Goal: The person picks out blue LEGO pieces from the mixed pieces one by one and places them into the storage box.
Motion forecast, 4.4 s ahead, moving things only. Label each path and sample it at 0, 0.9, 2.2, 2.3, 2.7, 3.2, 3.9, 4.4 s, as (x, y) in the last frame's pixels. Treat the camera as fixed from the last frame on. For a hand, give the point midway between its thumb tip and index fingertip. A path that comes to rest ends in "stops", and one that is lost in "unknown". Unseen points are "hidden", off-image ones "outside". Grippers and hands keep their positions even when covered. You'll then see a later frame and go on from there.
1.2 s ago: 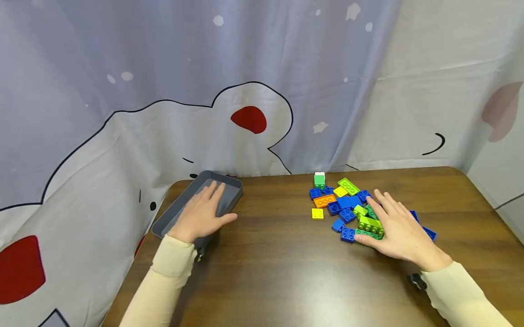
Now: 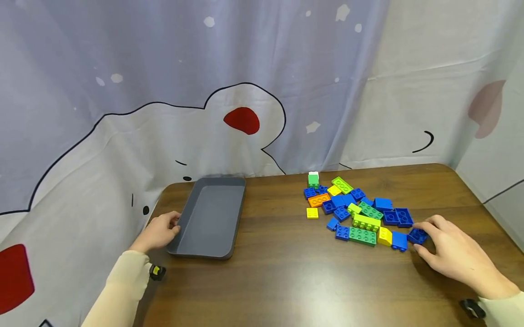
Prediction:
gray storage tray: (209, 217) (254, 246) (290, 261) (292, 263) stops
blue rectangular LEGO brick: (418, 236) (420, 234) (312, 234) (311, 238) (306, 246) (308, 259) stops
left hand: (181, 221) (219, 250) (252, 240) (253, 240) (255, 244) stops
right hand: (407, 236) (410, 237) (309, 238) (306, 241) (302, 250) (306, 242) (382, 212) (392, 216)

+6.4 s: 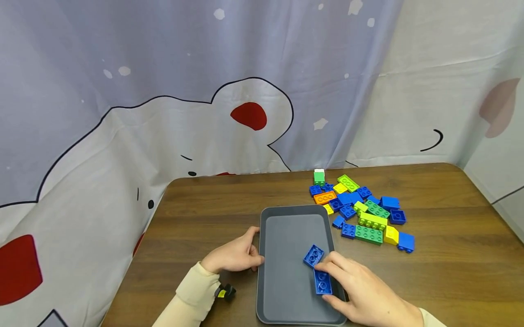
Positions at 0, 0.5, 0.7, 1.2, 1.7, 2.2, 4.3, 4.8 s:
blue rectangular LEGO brick: (323, 282) (320, 285) (320, 286) (319, 284) (318, 284) (313, 291) stops
right hand: (314, 282) (312, 287) (312, 286) (311, 285) (310, 285) (307, 286) (396, 240) (389, 239)

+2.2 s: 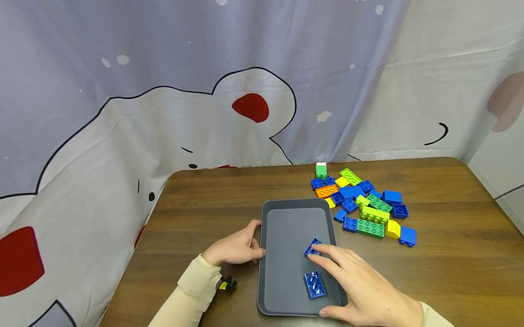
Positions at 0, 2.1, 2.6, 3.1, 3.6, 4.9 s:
blue smooth-sided LEGO brick: (408, 236) (408, 236) (401, 235) (360, 243) (324, 258) (293, 284)
right hand: (309, 280) (397, 235) (391, 234) (353, 244) (318, 259) (289, 276)

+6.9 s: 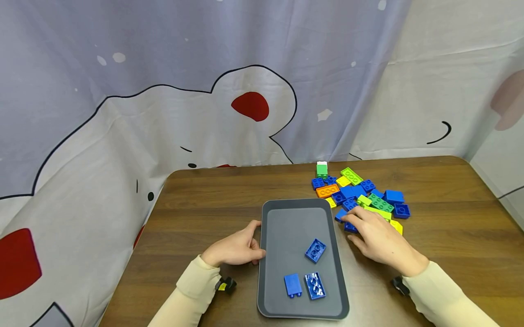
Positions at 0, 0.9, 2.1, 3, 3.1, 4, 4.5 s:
blue square LEGO brick: (350, 226) (350, 232) (325, 280) (332, 284) stops
right hand: (339, 226) (340, 230) (318, 281) (317, 283) (320, 279) (369, 226) (378, 204)

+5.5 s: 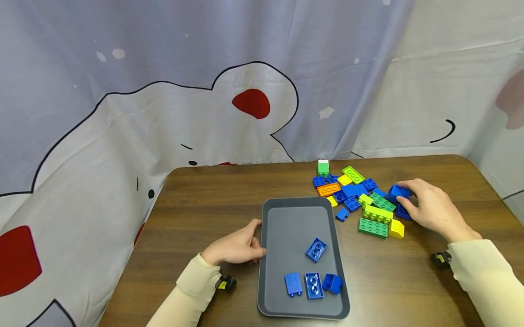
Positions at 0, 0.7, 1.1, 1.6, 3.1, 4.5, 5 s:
blue rectangular LEGO brick: (399, 193) (375, 212) (350, 230) (332, 254) (322, 260) stops
right hand: (391, 192) (366, 211) (342, 230) (324, 254) (333, 252) (393, 210) (395, 208)

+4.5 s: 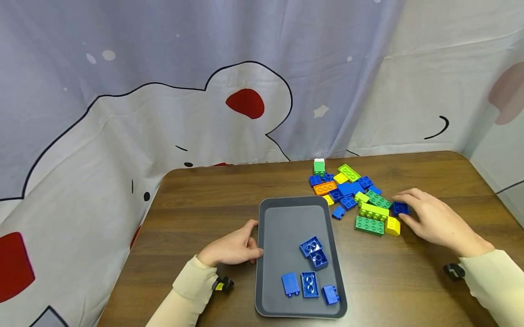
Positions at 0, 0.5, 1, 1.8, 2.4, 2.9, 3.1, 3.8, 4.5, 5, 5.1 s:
dark blue square LEGO brick: (400, 209) (401, 206) (392, 207) (352, 245) (335, 272) (328, 285) (327, 287) (325, 281) stops
right hand: (389, 207) (391, 205) (381, 207) (338, 243) (324, 270) (317, 286) (316, 287) (315, 282) (322, 263) (331, 236) (332, 233)

